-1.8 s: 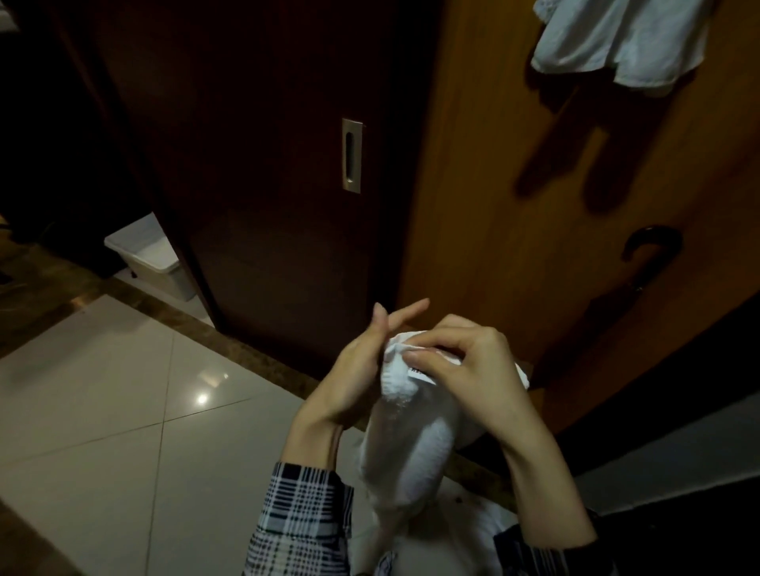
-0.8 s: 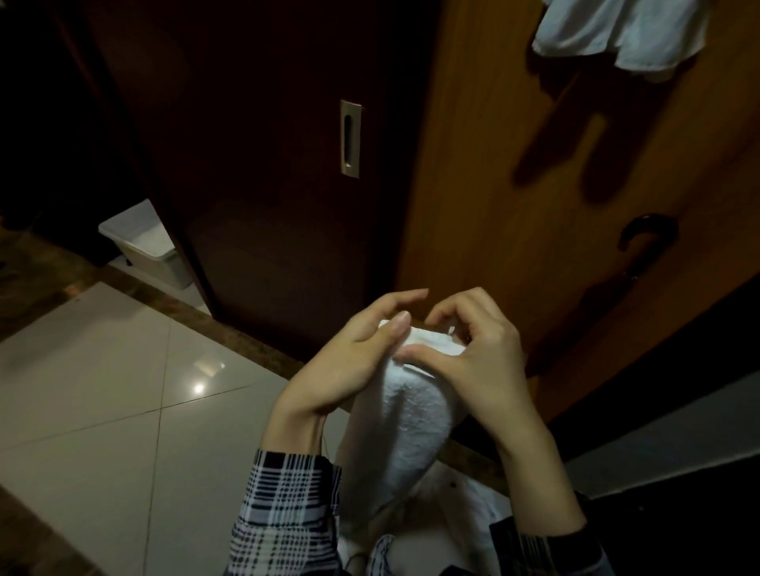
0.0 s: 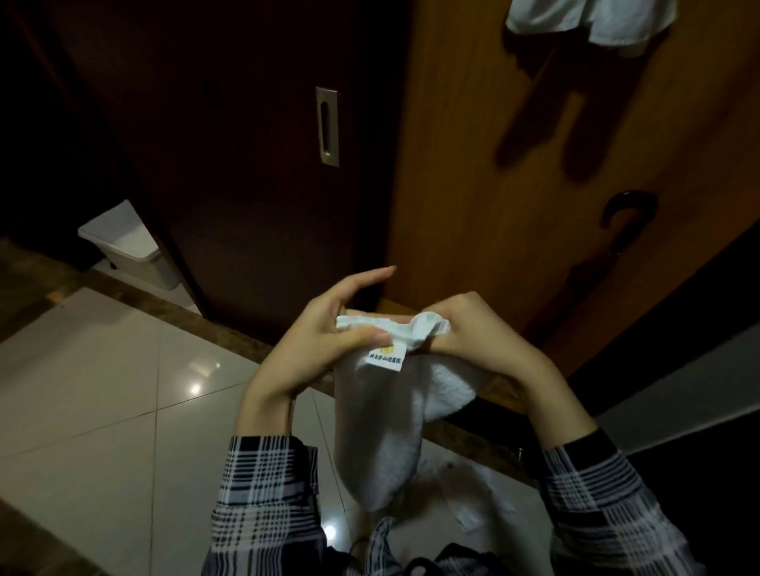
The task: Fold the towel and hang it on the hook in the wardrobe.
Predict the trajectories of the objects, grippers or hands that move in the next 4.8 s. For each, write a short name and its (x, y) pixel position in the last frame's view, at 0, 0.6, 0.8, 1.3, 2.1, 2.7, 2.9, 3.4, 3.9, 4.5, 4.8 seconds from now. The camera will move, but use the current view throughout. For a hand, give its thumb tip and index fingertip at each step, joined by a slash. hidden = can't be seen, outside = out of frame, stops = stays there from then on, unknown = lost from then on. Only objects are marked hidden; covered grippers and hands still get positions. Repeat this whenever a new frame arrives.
white towel with red embroidered logo: (387, 406) (385, 399) (369, 384) (357, 389) (397, 426) (365, 364) (358, 375) (361, 372) (375, 342) (390, 356) (386, 358)
left hand: (398, 340)/(401, 269) (360, 312)/(369, 298) (335, 324)/(356, 334) (337, 328)/(357, 314) (389, 334)/(393, 281) (362, 277)/(363, 252) (372, 314)/(359, 251) (363, 290)/(357, 247) (363, 278)/(360, 238) (381, 298)/(384, 274) (391, 289)/(393, 275)
right hand: (397, 341)/(408, 348) (412, 328)/(422, 324) (434, 338)/(396, 296) (428, 370)/(405, 369) (368, 335)/(383, 331) (375, 304)/(393, 298) (367, 304)/(387, 302) (400, 291)/(424, 291) (399, 280)/(392, 273) (397, 259)/(394, 252) (413, 251)/(418, 252)

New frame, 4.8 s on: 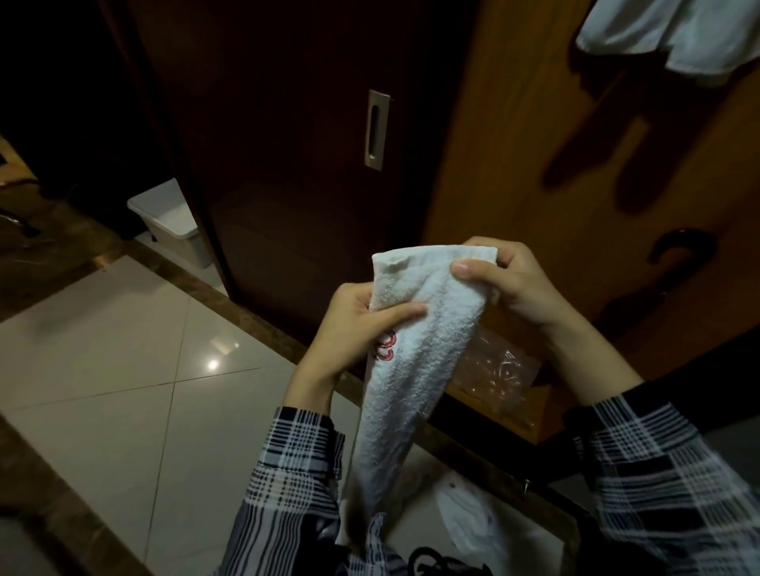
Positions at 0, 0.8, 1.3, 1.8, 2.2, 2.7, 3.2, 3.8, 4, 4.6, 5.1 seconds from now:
white towel with red embroidered logo: (408, 380) (393, 361) (413, 327) (401, 331) (379, 320) (376, 323) (405, 301) (402, 335) (390, 343) (393, 319) (401, 373)
left hand: (423, 310)/(427, 294) (405, 324)/(384, 292) (414, 343)/(437, 298) (416, 311)/(417, 278) (361, 278)/(352, 251) (361, 265)/(352, 248) (382, 367)/(393, 332) (367, 264)/(373, 261) (341, 272)/(335, 274) (404, 316)/(331, 213) (400, 299)/(406, 296)
right hand: (451, 273)/(456, 275) (404, 318)/(398, 308) (437, 221)/(404, 224) (473, 231)/(401, 249) (410, 359)/(416, 367) (401, 356)/(393, 350) (448, 224)/(415, 205) (442, 369)/(404, 359) (425, 391)/(409, 363) (400, 281)/(401, 280) (430, 323)/(399, 354)

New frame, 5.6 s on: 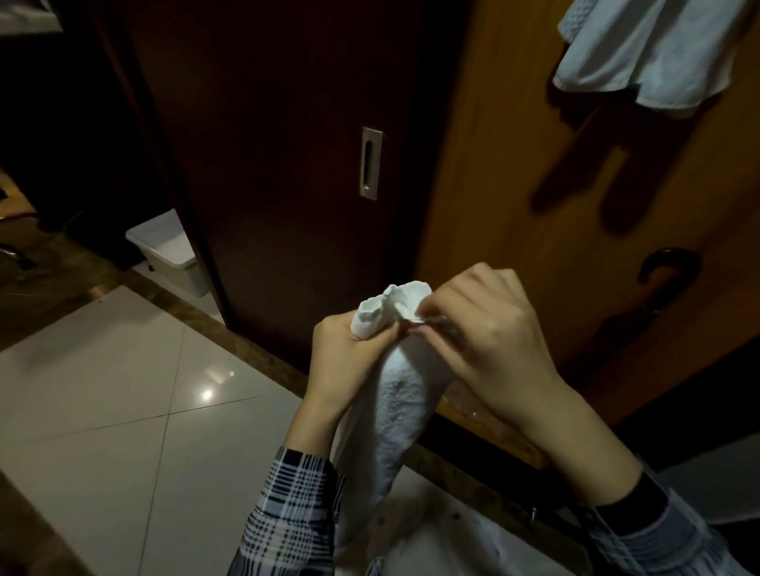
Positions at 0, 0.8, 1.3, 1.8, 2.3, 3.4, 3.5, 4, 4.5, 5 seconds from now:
white towel with red embroidered logo: (392, 404) (412, 411) (397, 418) (418, 425) (433, 441) (402, 400) (401, 399) (399, 405) (394, 420) (404, 416)
left hand: (406, 322)/(405, 326) (405, 307)/(406, 353) (407, 313)/(427, 318) (403, 327)/(386, 320) (418, 323)/(418, 316) (406, 325)/(403, 289) (409, 325)/(402, 281) (400, 334)/(416, 330) (423, 330)/(437, 351) (409, 309)/(445, 322)
right hand: (415, 312)/(427, 306) (427, 298)/(427, 296) (431, 328)/(428, 320) (431, 363)/(421, 356) (438, 354)/(433, 348) (416, 328)/(423, 310) (421, 322)/(431, 316) (480, 334)/(408, 314) (437, 388)/(400, 372) (417, 338)/(430, 325)

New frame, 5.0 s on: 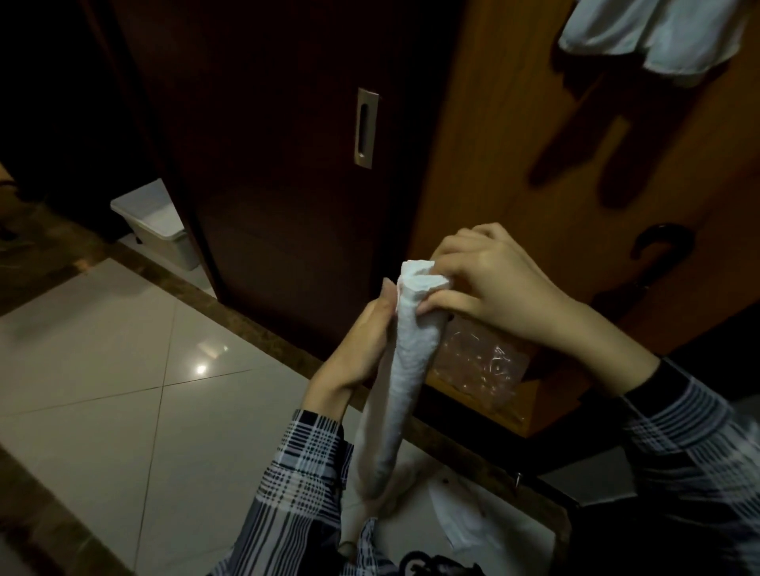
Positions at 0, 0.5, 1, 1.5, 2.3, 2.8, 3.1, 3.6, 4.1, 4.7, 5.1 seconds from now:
white towel with red embroidered logo: (399, 380) (407, 374) (415, 364) (454, 349) (456, 305) (415, 369) (408, 340) (394, 328) (454, 314) (467, 281) (462, 306)
left hand: (406, 273)/(441, 288) (453, 344)/(441, 302) (479, 326)/(450, 283) (448, 360)/(458, 345) (474, 359)/(466, 325) (434, 288)/(427, 286) (407, 266)/(396, 268) (381, 273)/(434, 279) (445, 365)/(455, 344) (475, 329)/(465, 306) (472, 360)/(466, 346)
right hand: (413, 303)/(427, 292) (421, 304)/(431, 223) (410, 348)/(406, 326) (491, 244)/(446, 254) (488, 185)/(456, 184) (445, 274)/(389, 300) (399, 353)/(397, 327) (383, 317)/(377, 293) (478, 230)/(425, 220) (472, 203)/(475, 202) (476, 198)/(483, 204)

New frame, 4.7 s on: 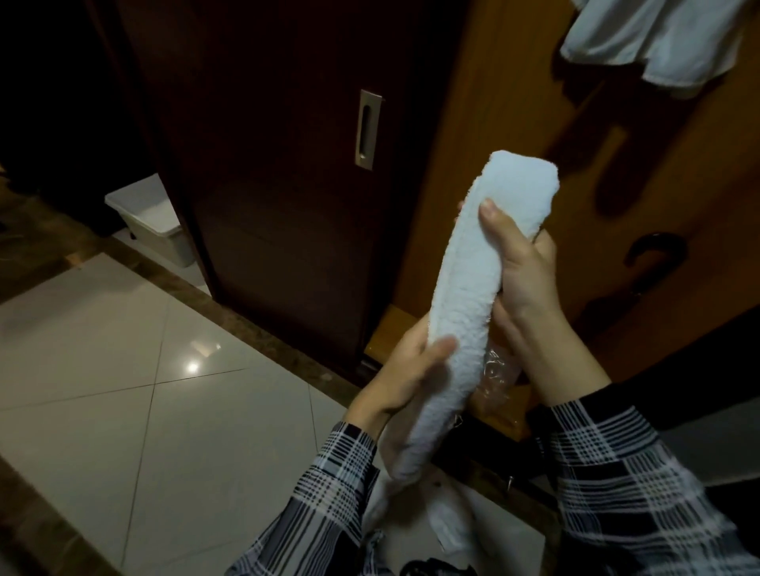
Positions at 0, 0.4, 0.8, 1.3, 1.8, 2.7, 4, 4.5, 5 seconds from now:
white towel with red embroidered logo: (468, 285) (462, 309) (453, 369) (389, 269) (338, 234) (284, 260) (304, 258) (306, 278) (345, 223)
left hand: (475, 333)/(464, 309) (471, 363)/(465, 350) (476, 318)/(468, 325) (419, 287)/(435, 284) (382, 261)/(389, 265) (287, 251)/(266, 250) (288, 247)/(279, 243) (273, 256)/(262, 249) (301, 194)/(301, 192)
right hand: (475, 207)/(477, 207) (479, 203)/(484, 209) (448, 268)/(438, 283) (419, 362)/(455, 293) (418, 353)/(420, 320) (408, 383)/(416, 370) (409, 383)/(401, 362) (498, 382)/(479, 339) (547, 371)/(515, 326)

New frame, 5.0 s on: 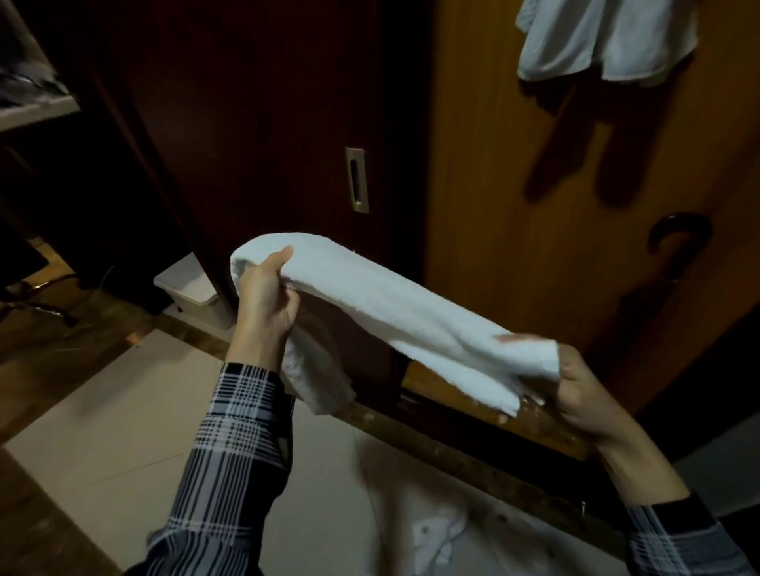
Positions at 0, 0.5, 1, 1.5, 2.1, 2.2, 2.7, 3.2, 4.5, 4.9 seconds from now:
white towel with red embroidered logo: (327, 268) (337, 218) (384, 202) (447, 233) (549, 213) (570, 182) outside outside hidden hidden
left hand: (293, 249)/(295, 248) (367, 221)/(344, 215) (430, 211)/(399, 230) (434, 241)/(432, 277) (520, 282)/(536, 263) (547, 258)/(558, 240) outside outside unknown
right hand: (519, 371)/(489, 334) (472, 394)/(502, 404) (458, 237)/(451, 240) (447, 272)/(461, 263) (572, 187)/(546, 186) (607, 151)/(582, 152) outside outside unknown

